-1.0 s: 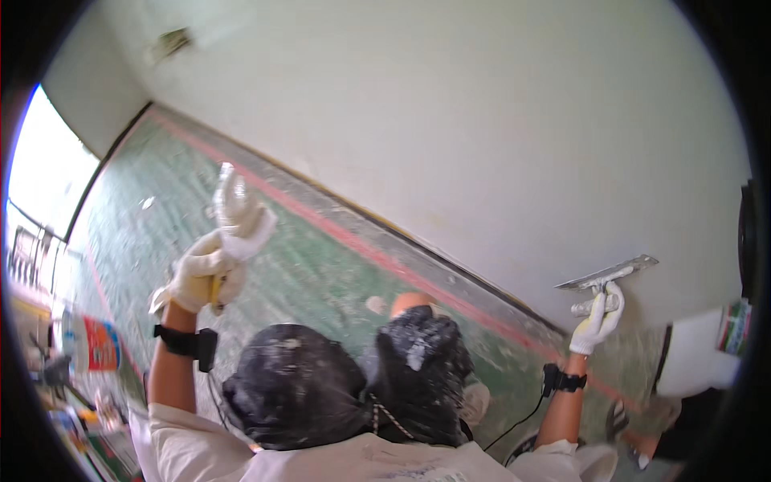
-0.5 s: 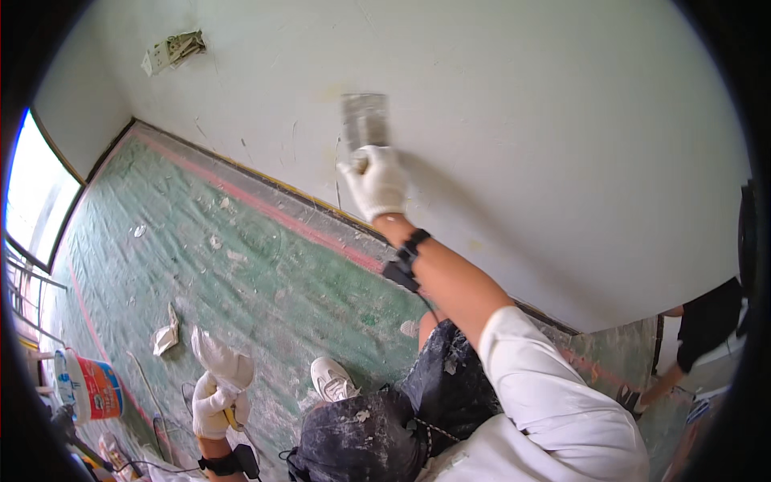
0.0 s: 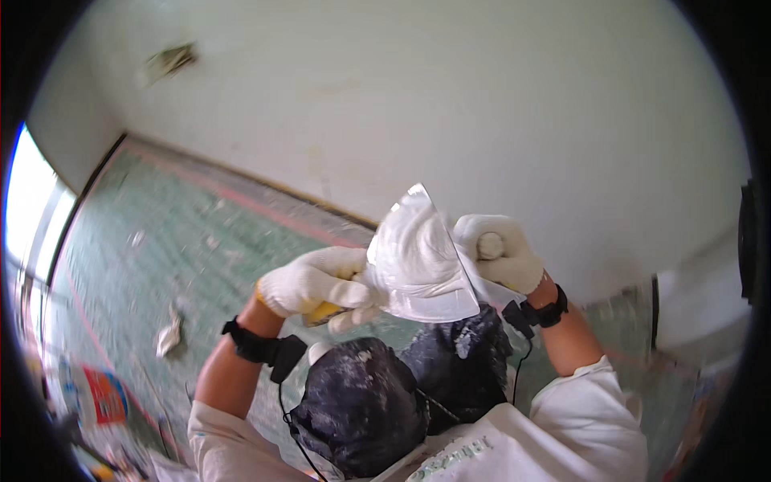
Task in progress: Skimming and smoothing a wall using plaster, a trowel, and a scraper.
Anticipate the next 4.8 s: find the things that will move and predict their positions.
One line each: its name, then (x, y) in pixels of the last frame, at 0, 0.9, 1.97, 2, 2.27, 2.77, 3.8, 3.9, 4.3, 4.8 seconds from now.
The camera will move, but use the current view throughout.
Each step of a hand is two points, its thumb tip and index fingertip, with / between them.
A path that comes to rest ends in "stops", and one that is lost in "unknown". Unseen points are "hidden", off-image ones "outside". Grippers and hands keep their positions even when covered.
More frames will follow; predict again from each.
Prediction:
rectangular steel plastering trowel: (455, 251) (610, 411) (592, 405) (590, 410) (592, 413) (586, 409) hidden hidden hidden hidden
yellow-handled scraper: (383, 287) (599, 401) (595, 398) (584, 416) (587, 418) (588, 415) (602, 307) (585, 266) (490, 210) (283, 194)
left hand: (373, 286)/(386, 288) (592, 407)/(589, 405) (603, 394)/(596, 388) (601, 390)/(594, 385) (601, 324)/(595, 316) (593, 409)/(601, 400) (590, 327)/(604, 323) (565, 320)/(579, 309) (457, 334)/(461, 327) (383, 339)/(383, 335)
right hand: (471, 261)/(472, 260) (596, 424)/(597, 425) (593, 411)/(591, 409) (593, 412)/(590, 409) (606, 409)/(605, 412) (595, 409)/(596, 411) (581, 339)/(587, 321) (590, 284)/(574, 271) (494, 248)/(486, 240) (339, 200)/(350, 206)

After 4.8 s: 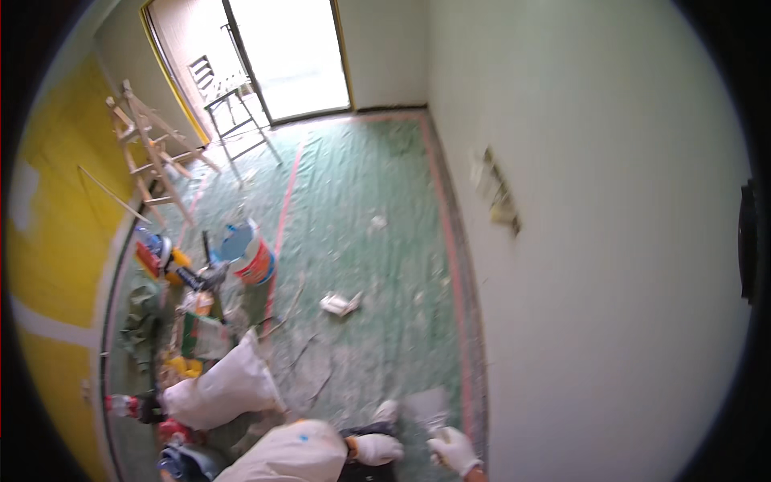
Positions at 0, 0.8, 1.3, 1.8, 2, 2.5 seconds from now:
yellow-handled scraper: (428, 413) (391, 186) (375, 107) (281, 116) (253, 121) (202, 135)
left hand: (393, 460)/(395, 458) (257, 308)/(261, 312) (285, 288)/(284, 289) (211, 196)/(214, 199) (223, 222)/(225, 226) (187, 237)/(186, 248)
right hand: (430, 442)/(432, 442) (349, 272)/(355, 281) (380, 116)/(384, 117) (302, 107)/(304, 106) (243, 134)/(244, 132) (207, 131)/(210, 128)

